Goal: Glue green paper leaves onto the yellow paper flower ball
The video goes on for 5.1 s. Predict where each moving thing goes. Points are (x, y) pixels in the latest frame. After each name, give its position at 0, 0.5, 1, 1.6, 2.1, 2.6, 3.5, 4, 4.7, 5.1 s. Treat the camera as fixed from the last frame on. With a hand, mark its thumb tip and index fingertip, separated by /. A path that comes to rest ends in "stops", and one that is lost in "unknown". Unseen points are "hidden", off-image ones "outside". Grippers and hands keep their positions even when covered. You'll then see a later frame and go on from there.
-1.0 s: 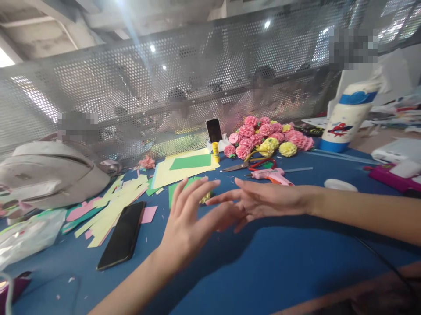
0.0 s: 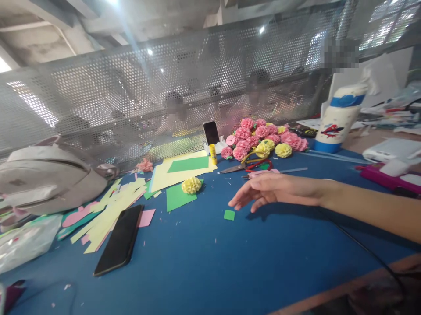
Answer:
yellow paper flower ball with green leaves: (191, 186) (191, 186) (191, 186) (193, 184) (213, 208) (214, 215) (213, 217) (213, 218) (211, 223) (212, 228)
right hand: (249, 186)/(236, 202) (245, 200)/(231, 214) (253, 212)/(240, 223) (246, 242)/(239, 263) (224, 182)/(225, 184) (218, 197)/(219, 198) (218, 202)/(222, 201) (218, 203)/(223, 204) (218, 204)/(213, 204) (223, 215)/(213, 209)

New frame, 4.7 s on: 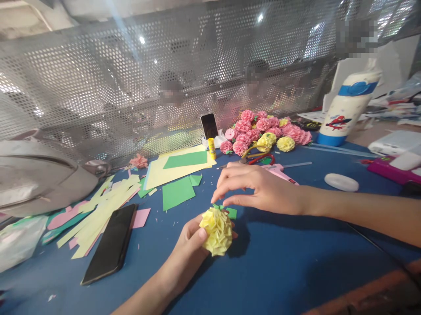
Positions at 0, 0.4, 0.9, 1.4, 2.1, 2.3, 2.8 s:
yellow paper flower ball with green leaves: (216, 232) (217, 238) (218, 241) (218, 241) (219, 241) stops
left hand: (208, 227)/(228, 215) (207, 234)/(231, 223) (207, 238)/(233, 224) (209, 238)/(234, 225) (211, 239)/(234, 226) (210, 239)/(234, 227) (217, 247)/(232, 219)
right hand: (222, 205)/(216, 205) (228, 218)/(216, 211) (227, 221)/(218, 214) (227, 221)/(219, 215) (227, 225)/(218, 216) (228, 224)/(219, 216) (241, 170)/(235, 166)

